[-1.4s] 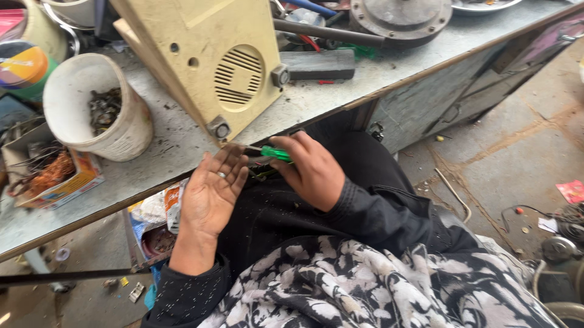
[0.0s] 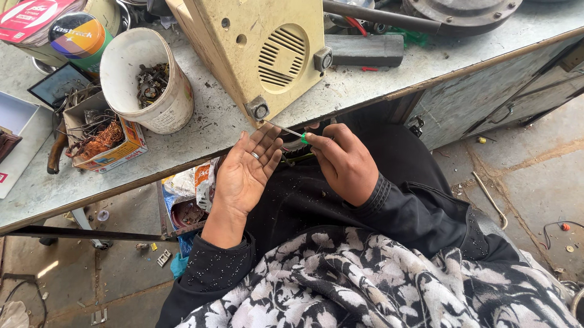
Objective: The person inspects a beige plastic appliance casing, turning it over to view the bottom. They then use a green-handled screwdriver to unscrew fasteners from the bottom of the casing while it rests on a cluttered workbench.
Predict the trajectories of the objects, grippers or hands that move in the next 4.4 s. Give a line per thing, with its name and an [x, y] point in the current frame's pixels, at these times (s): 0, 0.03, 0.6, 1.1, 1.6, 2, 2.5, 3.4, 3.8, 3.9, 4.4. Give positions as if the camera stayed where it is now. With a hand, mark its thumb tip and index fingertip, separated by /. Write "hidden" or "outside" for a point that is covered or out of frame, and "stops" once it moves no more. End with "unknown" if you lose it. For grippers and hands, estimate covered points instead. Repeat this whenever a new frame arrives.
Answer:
green-handled screwdriver: [304, 138] [304, 138] [302, 138] [306, 136] [310, 142] [308, 139] [365, 112] [388, 111] [400, 95] [396, 97] [395, 37]
beige plastic appliance casing: [255, 26] [255, 26] [255, 26] [255, 26] [255, 26] [255, 26] [255, 26] [254, 5] [253, 7] [256, 7] outside
left hand: [243, 133]/[269, 128] [243, 133]/[269, 128] [243, 133]/[269, 128] [245, 133]/[270, 128] [247, 135]/[271, 129] [250, 137]/[271, 132] [273, 133]/[226, 107] [260, 95]/[213, 60] [258, 99]/[215, 75] [261, 98]/[218, 73] [274, 98]/[229, 69]
right hand: [315, 150]/[308, 135] [315, 151]/[307, 135] [312, 151]/[305, 136] [315, 149]/[308, 133] [322, 153]/[314, 137] [319, 153]/[313, 136] [371, 121]/[370, 105] [390, 122]/[391, 102] [399, 104]/[404, 87] [398, 107]/[402, 88] [400, 57]/[405, 23]

